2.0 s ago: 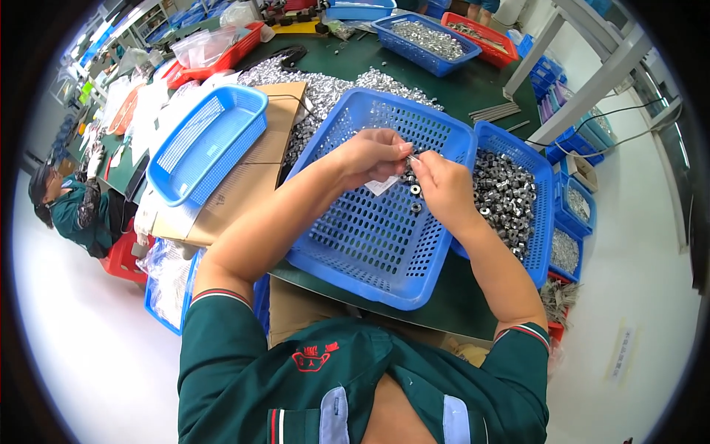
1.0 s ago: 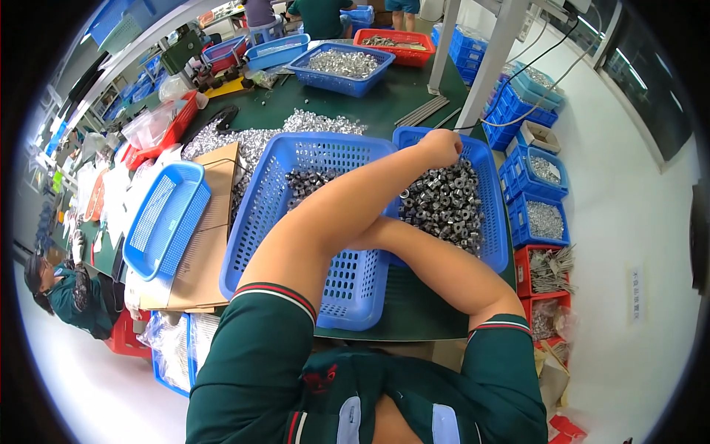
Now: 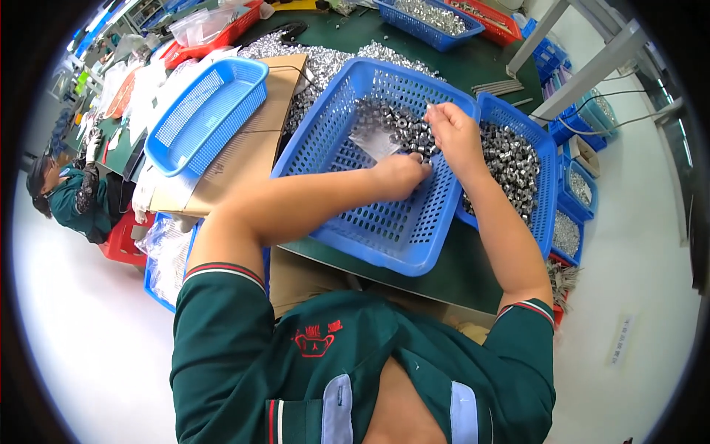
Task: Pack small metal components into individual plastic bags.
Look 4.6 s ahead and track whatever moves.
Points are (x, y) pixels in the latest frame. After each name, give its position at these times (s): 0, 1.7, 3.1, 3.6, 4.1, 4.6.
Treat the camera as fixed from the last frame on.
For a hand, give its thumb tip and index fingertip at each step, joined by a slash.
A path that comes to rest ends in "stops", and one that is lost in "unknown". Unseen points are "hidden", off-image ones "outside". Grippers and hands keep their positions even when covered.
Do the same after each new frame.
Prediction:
small metal threaded pin: (429, 108) (430, 107) (421, 117) (424, 120) (416, 121) (418, 123)
second handful of metal nuts: (424, 162) hidden hidden (411, 127) (408, 118) (412, 119)
left hand: (418, 185)/(417, 177) (405, 128)/(406, 127) (410, 184)/(415, 172) (415, 119)/(417, 122) (414, 108)/(417, 117) (418, 109)/(412, 119)
right hand: (430, 109)/(426, 121) (432, 107)/(430, 126) (423, 117)/(422, 135) (426, 116)/(424, 130) (421, 124)/(419, 134) (421, 125)/(427, 131)

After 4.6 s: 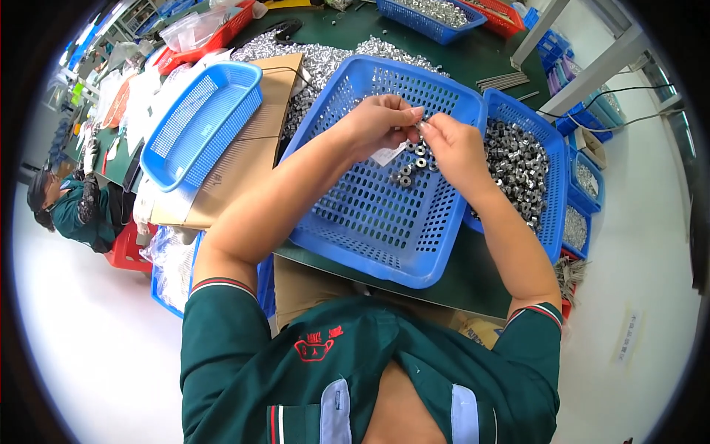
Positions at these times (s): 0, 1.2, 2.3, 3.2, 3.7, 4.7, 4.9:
second handful of metal nuts: (414, 120) (414, 134) (414, 121) (406, 125) (402, 127) (405, 119) (434, 120)
left hand: (421, 109)/(414, 120) (416, 131)/(418, 132) (419, 114)/(415, 123) (396, 186)/(397, 172) (404, 106)/(410, 115) (407, 111)/(408, 118) (421, 86)/(418, 93)
right hand: (424, 127)/(431, 133) (434, 120)/(434, 131) (423, 128)/(433, 145) (425, 121)/(427, 141) (426, 126)/(422, 141) (414, 123)/(415, 142) (406, 125)/(408, 140)

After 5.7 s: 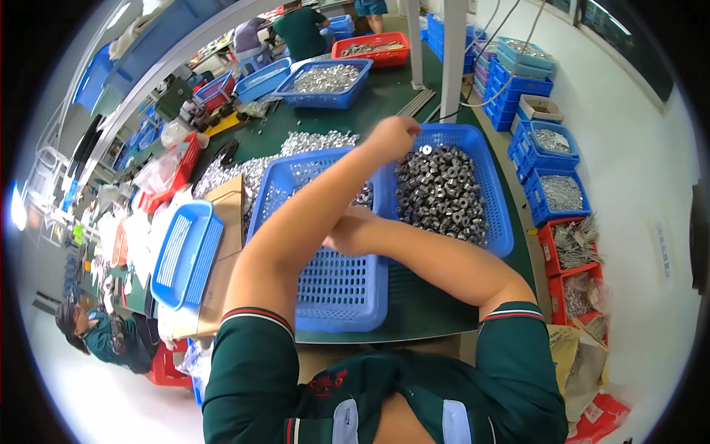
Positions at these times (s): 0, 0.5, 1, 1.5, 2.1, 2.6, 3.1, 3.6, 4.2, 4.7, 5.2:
small metal threaded pin: (327, 183) (330, 176) (328, 187) (330, 189) (322, 203) (327, 190) (330, 187) (329, 190) (322, 206) (326, 184) (323, 189)
third handful of metal nuts: hidden hidden hidden (324, 194) (322, 199) (322, 193) (323, 197) (323, 201) (321, 202) (322, 193) (359, 227)
left hand: (414, 138)/(417, 132) (332, 211)/(330, 205) (359, 232)/(349, 228) (317, 193)/(322, 185) (317, 192)/(327, 198) (318, 186)/(325, 191) (352, 255)/(350, 243) (315, 196)/(327, 191) (317, 196)/(324, 199) (315, 187)/(324, 188) (360, 236)/(360, 225)
right hand: (322, 239)/(320, 230) (329, 178)/(339, 183) (328, 189)/(338, 191) (332, 189)/(337, 190) (327, 206)/(337, 204) (330, 192)/(342, 205) (329, 186)/(340, 200) (330, 189)/(340, 202) (326, 209)/(338, 205) (326, 187)/(336, 202) (323, 189)/(333, 203)

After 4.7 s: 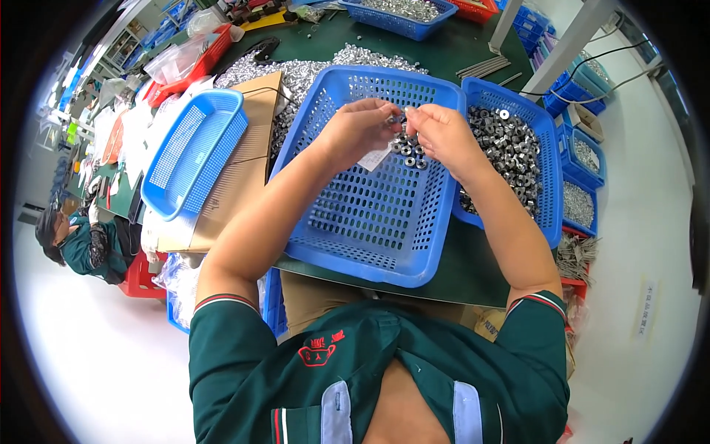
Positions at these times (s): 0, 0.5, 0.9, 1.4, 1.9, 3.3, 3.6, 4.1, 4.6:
small metal threaded pin: (407, 111) (401, 114) (403, 113) (394, 127) (394, 132) hidden hidden hidden hidden
third handful of metal nuts: (394, 119) (408, 167) (400, 150) (387, 124) (389, 128) hidden hidden hidden hidden
left hand: (389, 109)/(396, 114) (406, 176)/(408, 165) (402, 167)/(395, 168) (385, 110)/(383, 119) (392, 116)/(385, 126) (503, 112)/(506, 105) (427, 56)/(429, 48) (423, 165)/(420, 137) (423, 157)/(432, 140)
right hand: (407, 113)/(411, 134) (402, 115)/(406, 134) (405, 113)/(408, 136) (400, 129)/(408, 137) (397, 137)/(410, 141) (373, 164)/(365, 146) (398, 124)/(407, 131) (426, 95)/(423, 111) (421, 97)/(420, 113)

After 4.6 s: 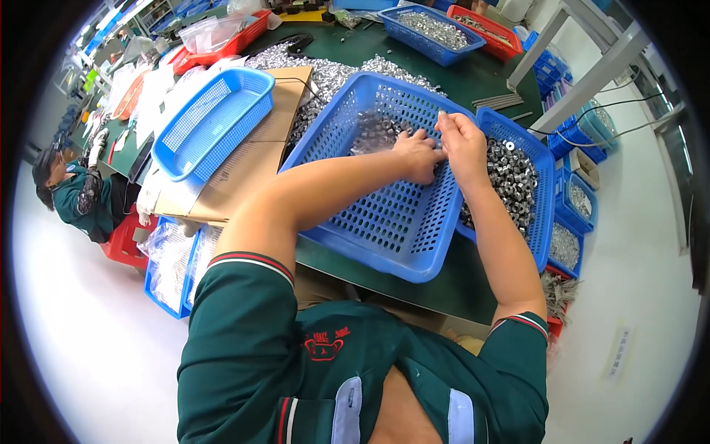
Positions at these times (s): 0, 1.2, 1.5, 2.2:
small clear plastic bag: (373, 141) (397, 152) stops
left hand: (429, 172)/(440, 158) (365, 171)/(369, 165) (380, 153)/(386, 143) (396, 134)/(405, 138)
right hand: (442, 115)/(437, 130) (416, 135)/(421, 143) (411, 141)/(414, 147) (410, 146)/(415, 150)

